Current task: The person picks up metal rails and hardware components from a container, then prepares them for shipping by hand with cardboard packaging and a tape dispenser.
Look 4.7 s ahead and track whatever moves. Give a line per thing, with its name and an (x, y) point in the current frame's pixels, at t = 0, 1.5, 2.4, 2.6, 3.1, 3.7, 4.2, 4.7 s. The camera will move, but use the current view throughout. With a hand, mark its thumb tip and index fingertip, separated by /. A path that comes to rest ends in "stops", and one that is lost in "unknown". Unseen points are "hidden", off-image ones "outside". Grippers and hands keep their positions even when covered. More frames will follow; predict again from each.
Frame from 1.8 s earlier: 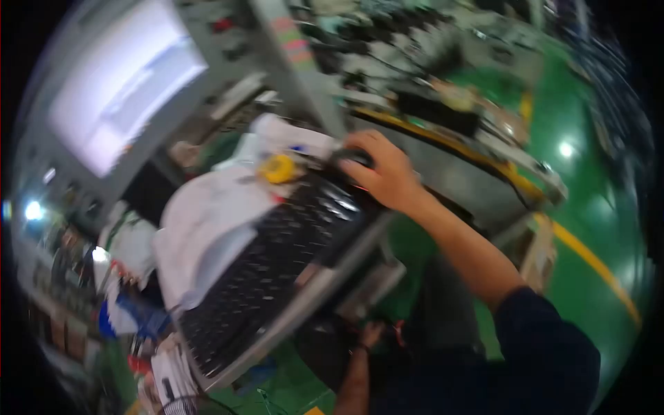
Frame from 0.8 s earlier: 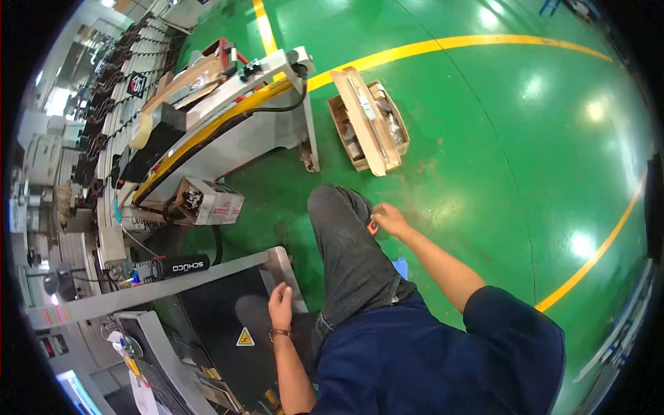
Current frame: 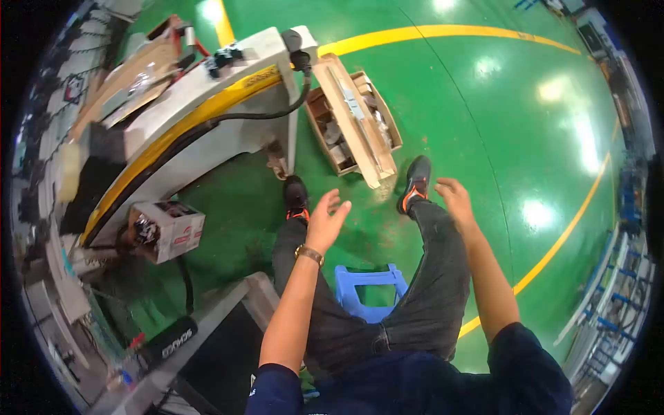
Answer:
long flat cardboard package: (354, 119) (321, 109) (314, 100) (314, 100) (313, 98) (312, 97) (314, 99) (321, 97)
clear plastic bag of hardware: hidden (336, 128) (336, 128) (336, 128) (337, 137) (361, 132) (342, 136) (352, 128)
left hand: (348, 204)/(335, 190) (329, 156)/(315, 149) (321, 138)/(309, 132) (323, 137)/(308, 131) (322, 137)/(309, 131) (322, 135)/(310, 130) (323, 135)/(310, 130) (328, 136)/(317, 130)
right hand: (438, 186)/(437, 180) (363, 146)/(370, 138) (359, 145)/(362, 138) (341, 138)/(340, 121) (347, 151)/(345, 149) (368, 120)/(370, 120) (350, 161)/(347, 157) (374, 138)/(380, 129)

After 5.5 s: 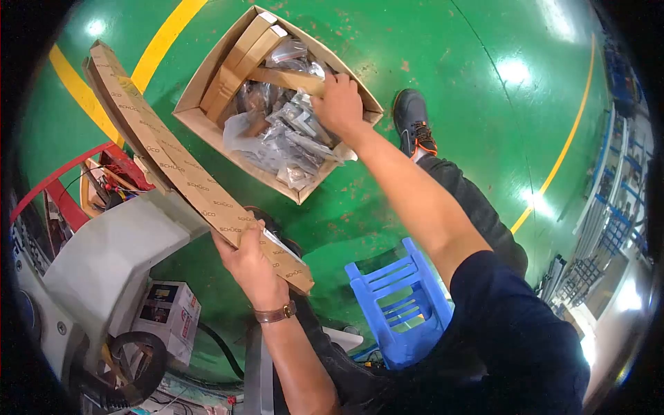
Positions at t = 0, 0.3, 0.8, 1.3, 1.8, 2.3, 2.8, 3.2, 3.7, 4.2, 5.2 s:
narrow brown carton: (290, 81) (283, 102) (291, 111) (231, 108) (231, 108) (254, 96) (244, 133) (261, 143) stops
pair of narrow brown cartons: (241, 65) (241, 65) (241, 65) (234, 79) (258, 137) (243, 155) stops
plastic bag of metal fittings: (301, 119) (301, 119) (301, 119) (301, 119) (301, 119) (301, 119) (301, 119) (310, 109) (301, 101) (300, 117) (303, 100)
right hand: (310, 98)/(327, 78) (297, 137)/(314, 121) (313, 152)/(325, 131) (253, 61)/(241, 46) (283, 175)/(294, 142) (301, 119)/(301, 99) (263, 187)/(262, 156) (264, 141)/(268, 123) (290, 125)/(289, 105) (306, 147)/(310, 128) (302, 109)/(315, 94)

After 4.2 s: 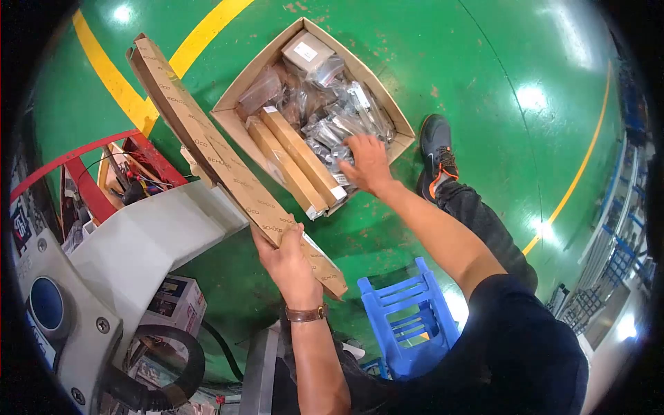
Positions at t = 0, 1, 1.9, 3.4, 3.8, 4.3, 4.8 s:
plastic bag of metal fittings: (337, 133) (340, 116) (335, 129) (342, 148) (340, 141) stops
zip bag of small parts: (327, 71) (327, 71) (327, 71) (327, 71) (327, 71) (318, 74) (285, 93)
right hand: (341, 162)/(347, 145) (339, 125)/(352, 112) (345, 122)/(373, 98) (331, 163)/(313, 139) (343, 120)/(347, 108) (297, 73)/(318, 44) (305, 106)/(295, 83)

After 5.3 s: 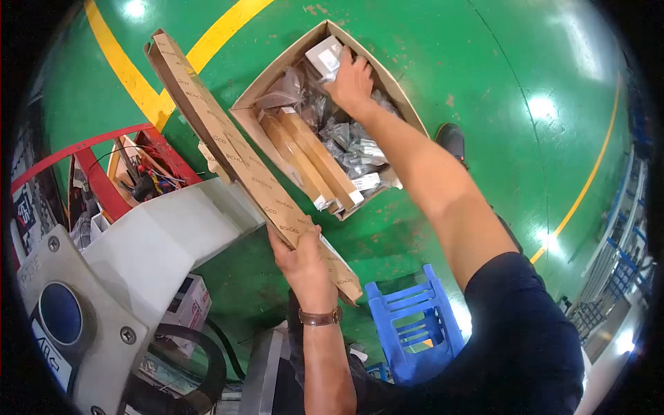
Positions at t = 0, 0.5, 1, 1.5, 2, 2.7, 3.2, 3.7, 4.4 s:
long flat cardboard package: (245, 166) (264, 161) (345, 139) (352, 114) (360, 85) (327, 141) stops
metal rail with gearbox: hidden hidden hidden hidden (352, 87) (337, 97) stops
narrow brown carton: (320, 158) (320, 158) (320, 158) (320, 158) (320, 158) (309, 153) (310, 151) (311, 163) (266, 95)
pair of narrow brown cartons: (297, 162) (297, 162) (297, 162) (297, 162) (297, 162) (289, 159) (290, 156) (293, 169) (247, 109)
zip bag of small parts: (332, 66) (341, 84) (341, 84) (341, 84) hidden hidden hidden hidden hidden
left hand: (311, 230)/(286, 210) (329, 216)/(299, 195) (365, 179)/(343, 165) (403, 180)/(365, 157) (432, 203)/(413, 180) (389, 203)/(385, 193) (400, 202)/(395, 193) (385, 197)/(380, 187) (370, 211)/(367, 200)
right hand: (327, 85)/(349, 46) (352, 168)/(356, 146) (435, 203)/(439, 187) (409, 220)/(409, 177) (425, 169)/(436, 142) (304, 207)/(325, 171) (310, 198)/(323, 176) (323, 210)/(307, 190) (266, 90)/(273, 101)

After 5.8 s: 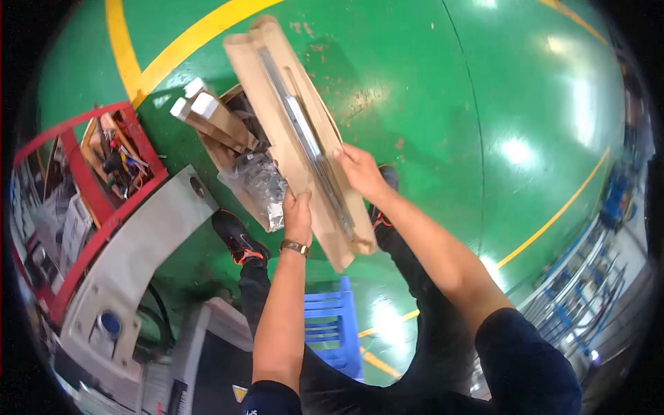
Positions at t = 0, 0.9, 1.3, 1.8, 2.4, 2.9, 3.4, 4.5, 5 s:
long flat cardboard package: (301, 140) (344, 184) (404, 298) hidden hidden hidden hidden hidden outside
metal rail with gearbox: (303, 127) (338, 153) (382, 179) hidden outside hidden hidden outside outside
left hand: (308, 188)/(303, 172) (331, 206)/(333, 204) (372, 274)/(373, 258) outside/(433, 410) outside/(445, 407) outside unknown
right hand: (336, 152)/(338, 156) (375, 173)/(372, 163) (453, 221)/(439, 205) (581, 368)/(580, 323) (581, 378)/(576, 353) unknown

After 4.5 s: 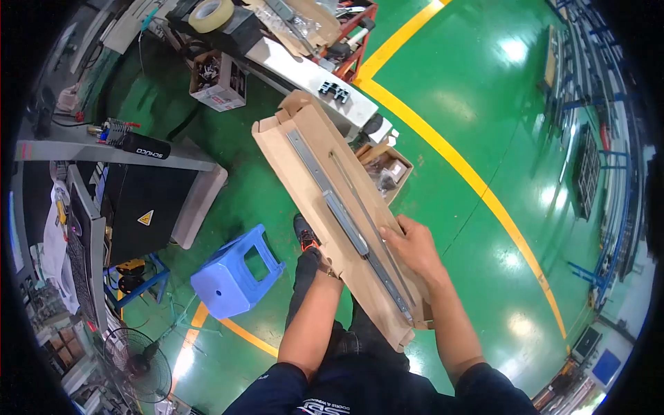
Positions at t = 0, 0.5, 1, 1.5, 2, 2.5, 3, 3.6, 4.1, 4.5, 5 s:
long flat cardboard package: (340, 218) (281, 203) (228, 200) (225, 208) (232, 185) (232, 146) (232, 132) (212, 121) (209, 128) (204, 132) (192, 135)
metal rail with gearbox: (345, 223) (286, 206) (231, 200) (225, 203) (225, 177) (226, 138) (228, 125) (207, 108) (194, 117) (192, 123) (185, 127)
left hand: (331, 218)/(348, 207) (265, 200)/(293, 187) (221, 199)/(240, 182) (211, 206)/(226, 188) (205, 180)/(221, 162) (205, 139)/(226, 121) (206, 128)/(227, 113) (199, 130)/(216, 112) (189, 130)/(204, 119) (185, 135)/(200, 124) (178, 139)/(195, 123)
right hand: (385, 232)/(392, 232) (307, 210)/(324, 210) (258, 186)/(264, 198) (249, 191)/(257, 198) (266, 149)/(268, 156) (285, 125)/(288, 130) (298, 133)/(294, 123) (215, 110)/(223, 106) (199, 112)/(209, 111) (198, 117)/(207, 117) (192, 128)/(198, 123)

